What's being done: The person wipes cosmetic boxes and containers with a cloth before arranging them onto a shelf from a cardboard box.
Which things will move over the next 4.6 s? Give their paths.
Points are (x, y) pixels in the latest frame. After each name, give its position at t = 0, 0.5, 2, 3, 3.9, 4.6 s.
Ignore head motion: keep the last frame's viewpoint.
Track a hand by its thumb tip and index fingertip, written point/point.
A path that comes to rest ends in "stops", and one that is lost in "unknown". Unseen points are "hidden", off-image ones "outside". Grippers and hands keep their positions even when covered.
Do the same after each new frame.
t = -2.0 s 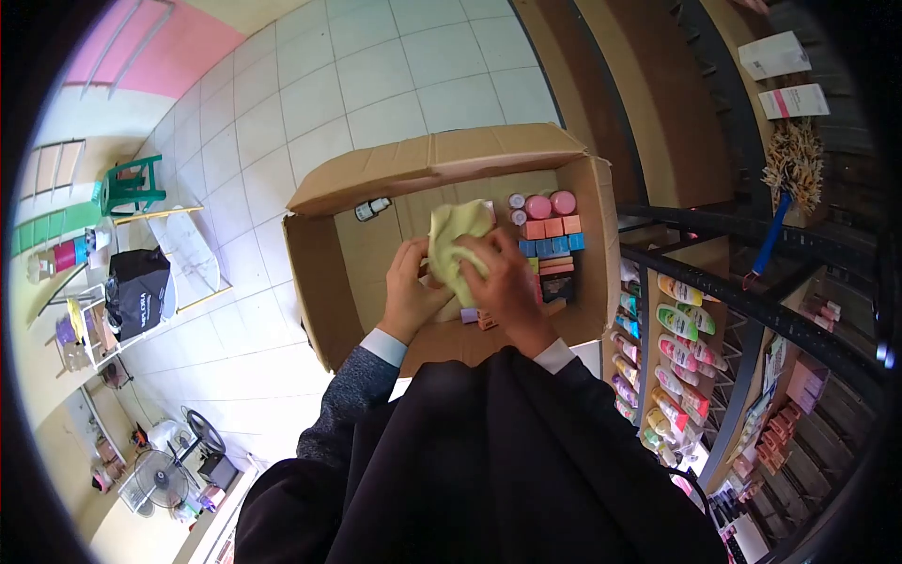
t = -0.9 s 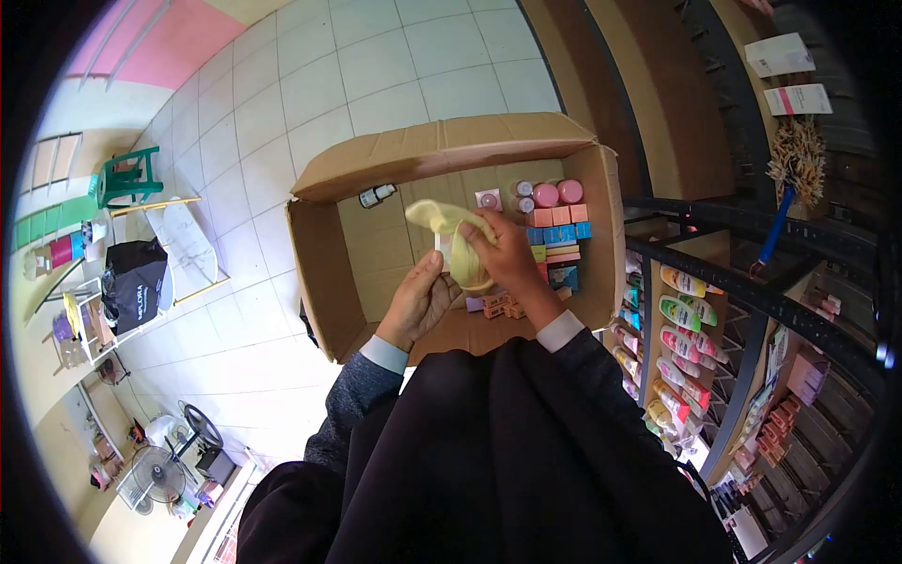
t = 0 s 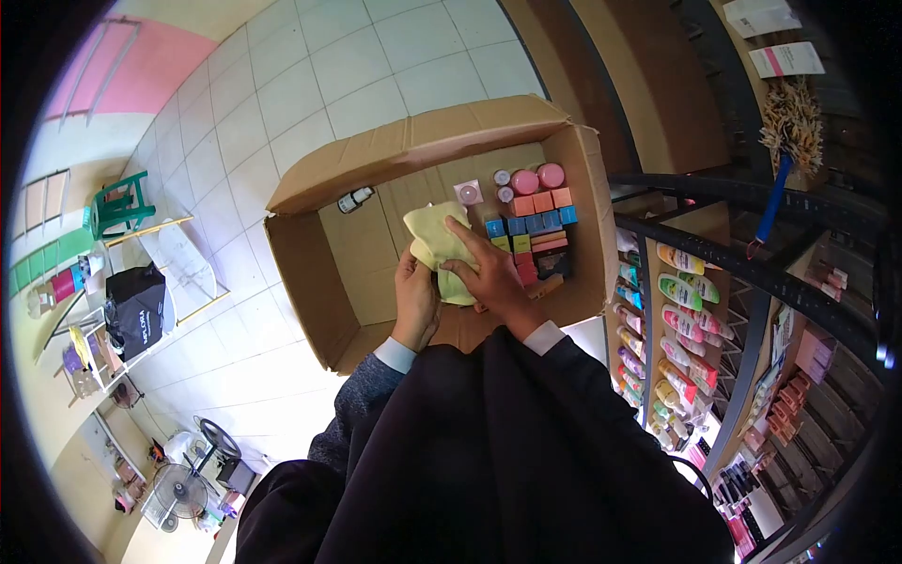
yellow cloth: (440, 245) (470, 251) (518, 282) (478, 268) (406, 327) (366, 285)
small white cosmetic box: (431, 254) (451, 257) hidden hidden (425, 257) (434, 253)
pink compact box with round window: (468, 192) (468, 192) (468, 190) hidden (335, 292) hidden
left hand: (428, 251)/(427, 231) (449, 264)/(449, 244) (484, 202)/(449, 192) (473, 292)/(465, 255) (354, 300)/(330, 284) (433, 229)/(419, 207)
right hand: (445, 267)/(451, 221) (465, 239)/(466, 227) (540, 282)/(532, 275) (468, 268)/(483, 235) (404, 301)/(393, 308) (433, 263)/(441, 238)

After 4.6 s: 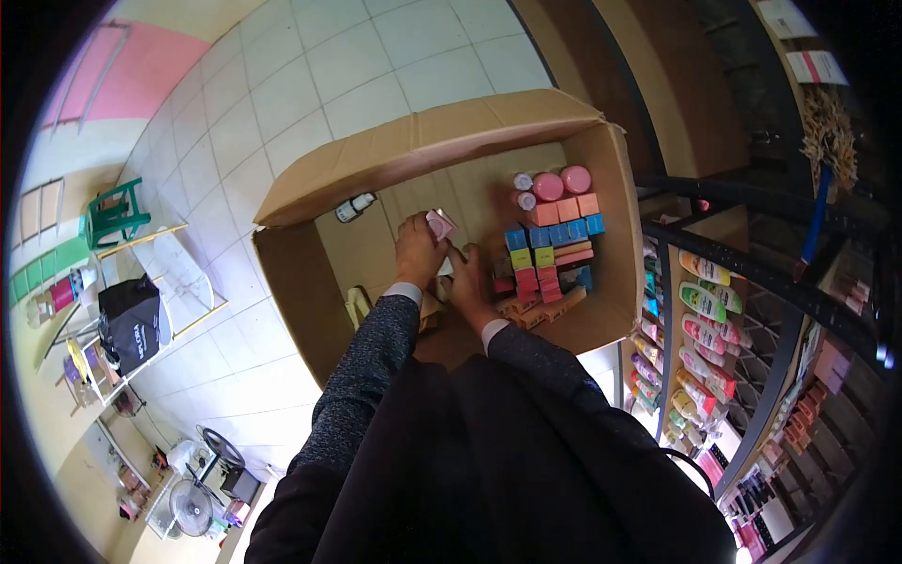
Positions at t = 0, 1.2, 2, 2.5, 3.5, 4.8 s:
small white cosmetic box: (445, 266) (674, 543) (716, 559) (750, 501) stops
pink compact box with round window: hidden (639, 519) (686, 545) (670, 543) (677, 550) (681, 548)
left hand: (443, 239)/(427, 215) (639, 526)/(643, 510) (681, 548)/(684, 542) (667, 546)/(669, 540) (675, 553)/(677, 547) (679, 552)/(684, 543)
right hand: (444, 277)/(453, 249) (667, 556)/(678, 543) (711, 560)/(715, 560) (747, 501)/(754, 498) (741, 525)/(746, 523) (731, 505)/(733, 503)

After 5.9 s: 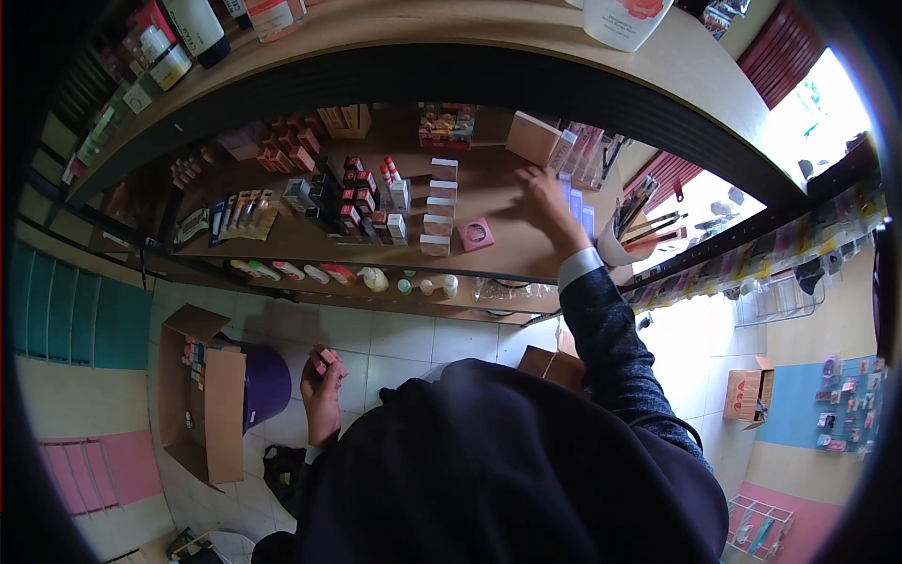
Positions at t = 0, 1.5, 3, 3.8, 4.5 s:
pink compact box with round window: (324, 360) (423, 306) (394, 334) (406, 329) hidden
peach compact box with round window: hidden (451, 299) (523, 217) (523, 213) (516, 248)
peach compact box with round window: (530, 206) (516, 236) stops
left hand: (332, 365)/(329, 353) (454, 324)/(418, 285) (383, 329)/(386, 317) (395, 331)/(393, 320) unknown
right hand: (511, 200)/(514, 176) (454, 299)/(448, 283) (538, 201)/(538, 192) (522, 229)/(525, 198) (520, 265)/(521, 234)

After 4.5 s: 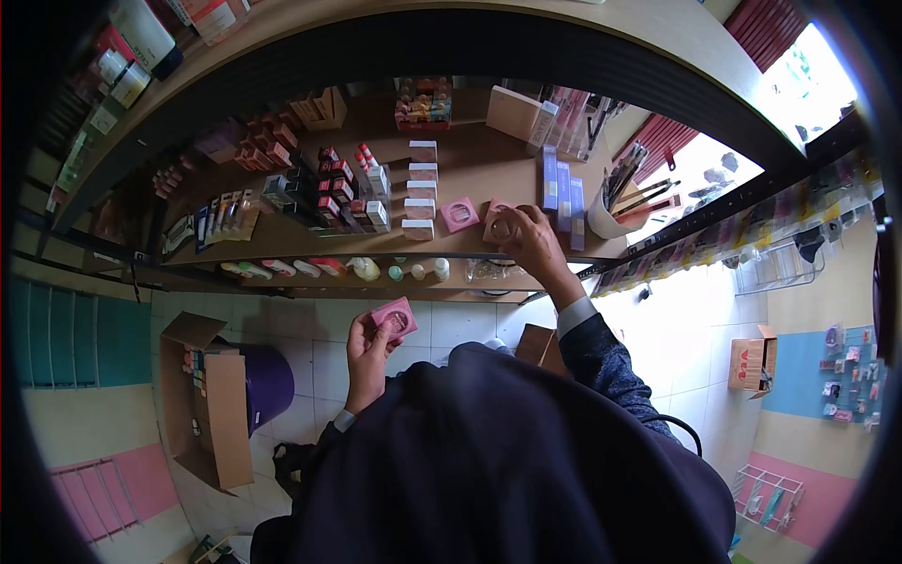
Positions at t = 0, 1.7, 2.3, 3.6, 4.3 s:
pink compact box with round window: hidden (390, 325) (387, 325) (381, 329) (429, 289)
right hand: (508, 244)/(506, 211) (503, 247)/(508, 205) (504, 228)/(504, 196) (470, 224)/(461, 185) (419, 316)/(434, 264)

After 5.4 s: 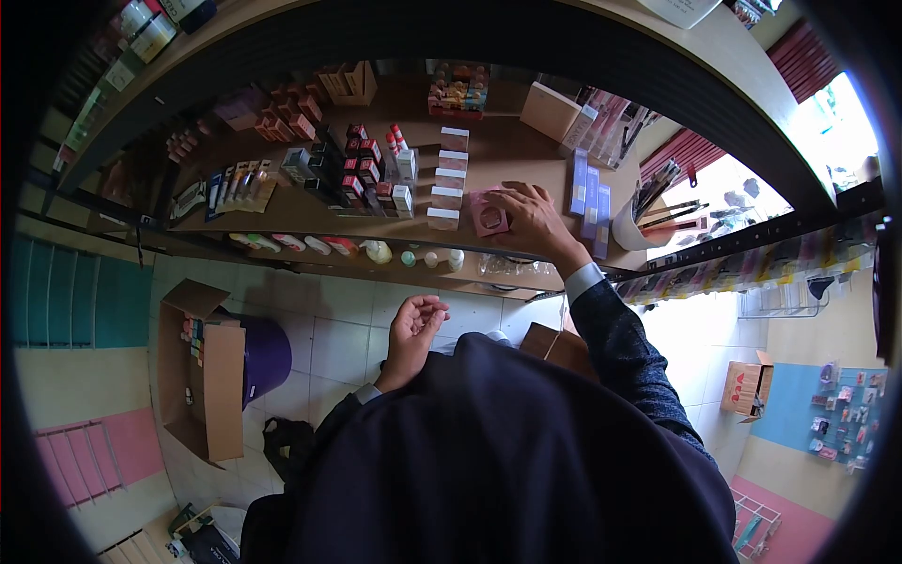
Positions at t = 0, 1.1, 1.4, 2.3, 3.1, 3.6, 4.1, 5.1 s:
right hand: (496, 236)/(491, 197) (537, 239)/(545, 207) (536, 236)/(542, 204) (527, 231)/(522, 189) (531, 238)/(532, 198) (528, 232)/(532, 202) (528, 235)/(531, 201) (536, 234)/(543, 192)

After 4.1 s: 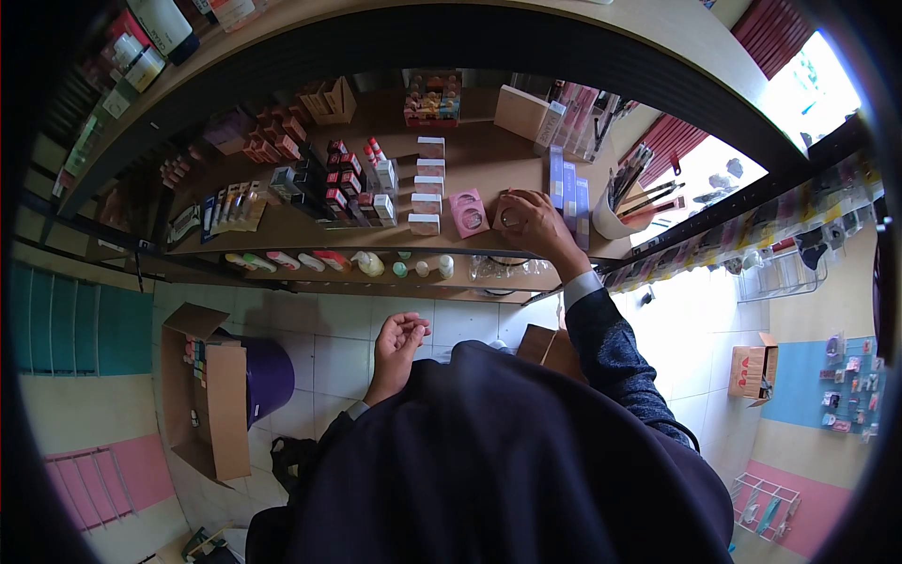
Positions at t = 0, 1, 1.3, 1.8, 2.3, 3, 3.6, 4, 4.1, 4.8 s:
peach compact box with round window: (509, 217) (510, 218) (504, 215) (362, 296) hidden hidden hidden hidden hidden hidden
stack of flat cosmetic boxes: hidden hidden hidden hidden (208, 352) (208, 352) (198, 357) (172, 450) (173, 459) (182, 475)
right hand: (508, 232)/(507, 200) (515, 230)/(517, 189) (512, 217)/(516, 186) (288, 325)/(283, 323) (171, 410)/(168, 407) (207, 351)/(202, 351) (202, 357)/(194, 348) (177, 454)/(162, 443) (174, 462)/(160, 452) (205, 438)/(202, 435)

